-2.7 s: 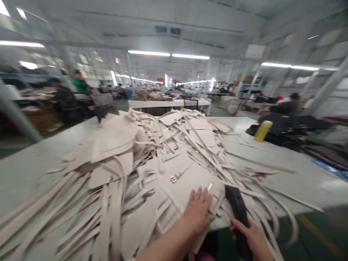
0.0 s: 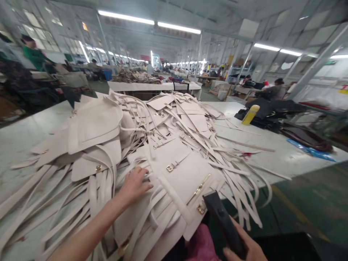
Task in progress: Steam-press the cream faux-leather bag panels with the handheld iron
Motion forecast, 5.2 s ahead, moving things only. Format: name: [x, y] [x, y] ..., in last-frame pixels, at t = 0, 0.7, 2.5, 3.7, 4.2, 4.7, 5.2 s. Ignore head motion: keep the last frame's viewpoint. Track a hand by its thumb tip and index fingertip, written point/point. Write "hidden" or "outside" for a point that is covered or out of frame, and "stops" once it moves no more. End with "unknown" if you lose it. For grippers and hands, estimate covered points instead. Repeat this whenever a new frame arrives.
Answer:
black handheld iron with hose: [224, 223] [220, 247] [229, 218] [191, 189] [198, 212] [191, 212] [193, 201]
cream bag panel with straps: [177, 188] [175, 186] [167, 169] [165, 173] [171, 180] stops
left hand: [149, 183]/[148, 174] [149, 174]/[147, 172] [168, 195]/[176, 190] [161, 202]/[165, 203] [172, 187]/[177, 176] [173, 188]/[177, 178] [171, 191]/[175, 175]
right hand: [225, 251]/[222, 215] outside/[216, 233] [230, 246]/[222, 208] [194, 203]/[186, 187] [208, 232]/[195, 221] [203, 233]/[189, 209] [201, 219]/[188, 200]

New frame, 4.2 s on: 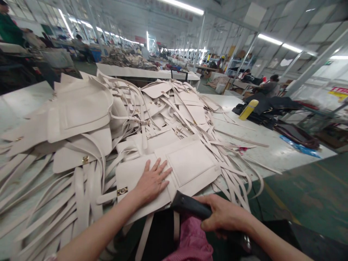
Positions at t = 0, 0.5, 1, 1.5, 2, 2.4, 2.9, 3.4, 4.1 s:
black handheld iron with hose: [195, 208] [187, 208] [189, 197] [184, 198] [208, 212] [209, 220] [204, 208] [202, 187] [232, 174]
cream bag panel with straps: [166, 174] [166, 174] [166, 175] [163, 176] [163, 174] [164, 174] [163, 174] [163, 175] [159, 172]
left hand: [167, 181]/[173, 170] [168, 183]/[173, 172] [166, 185]/[171, 169] [166, 183]/[171, 171] [175, 201]/[178, 197] [173, 196]/[177, 196] [170, 187]/[180, 184] [170, 186]/[178, 175] [204, 198]/[212, 180]
right hand: [205, 229]/[191, 217] [200, 229]/[185, 205] [197, 215]/[184, 195] [198, 221]/[183, 201] [220, 241]/[206, 203] [223, 254]/[203, 214] [212, 238]/[199, 206] [203, 205]/[201, 184] [230, 172]/[229, 173]

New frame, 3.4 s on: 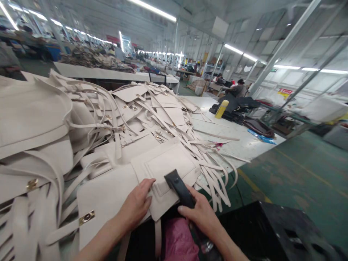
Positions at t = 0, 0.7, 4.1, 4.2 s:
black handheld iron with hose: [182, 191] [209, 172] hidden hidden
cream bag panel with straps: [142, 185] [137, 183] outside outside
cream bag panel with straps: [130, 149] [130, 149] [130, 149] [130, 164]
left hand: [149, 197]/[158, 182] [186, 201]/[193, 181] [95, 151]/[97, 141] [121, 170]/[124, 158]
right hand: [183, 210]/[181, 188] [207, 170]/[208, 171] unknown

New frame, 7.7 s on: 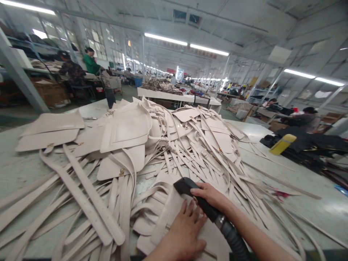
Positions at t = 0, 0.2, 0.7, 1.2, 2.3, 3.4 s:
black handheld iron with hose: [197, 196] [190, 184] [192, 186] [206, 188] [182, 180] [239, 243]
cream bag panel with straps: [182, 225] [183, 223] [185, 225] [185, 223] [183, 232] hidden
left hand: [209, 247]/[209, 216] [208, 247]/[209, 217] [208, 245]/[209, 216] [174, 186]/[178, 179] [163, 180]/[166, 177] unknown
right hand: [193, 191]/[193, 194] [184, 176]/[186, 181] [188, 180]/[189, 184] [201, 183]/[199, 178] [177, 178]/[177, 177] outside/[232, 231]

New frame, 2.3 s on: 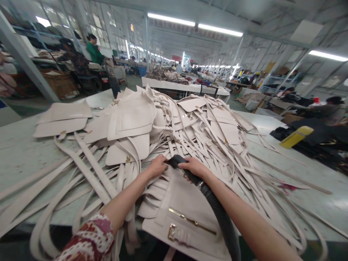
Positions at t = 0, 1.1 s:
black handheld iron with hose: [185, 168] [238, 227]
right hand: [180, 166]/[179, 165] outside/[232, 216]

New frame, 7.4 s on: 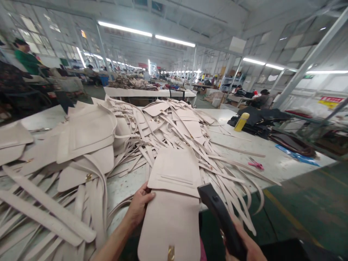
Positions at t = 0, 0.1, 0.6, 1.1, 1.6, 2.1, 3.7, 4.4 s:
black handheld iron with hose: [220, 216] [208, 212] [159, 193] [217, 202] [207, 190] [198, 164] [177, 159] [191, 211]
cream bag panel with straps: [173, 196] [172, 195] [177, 191] [174, 193] [175, 191] [179, 197] [172, 191] [151, 195]
left hand: [157, 194]/[156, 180] [154, 192]/[154, 179] [141, 184]/[153, 186] [163, 185]/[161, 180] [164, 187]/[160, 181] [168, 200]/[166, 193] [154, 202]/[157, 196] [132, 191]/[132, 186]
right hand: [225, 247]/[219, 210] [219, 246]/[209, 205] [170, 224]/[160, 186] [228, 228]/[217, 194] [218, 216]/[205, 184] [198, 173]/[194, 160] [177, 166]/[175, 150] [200, 239]/[194, 199]

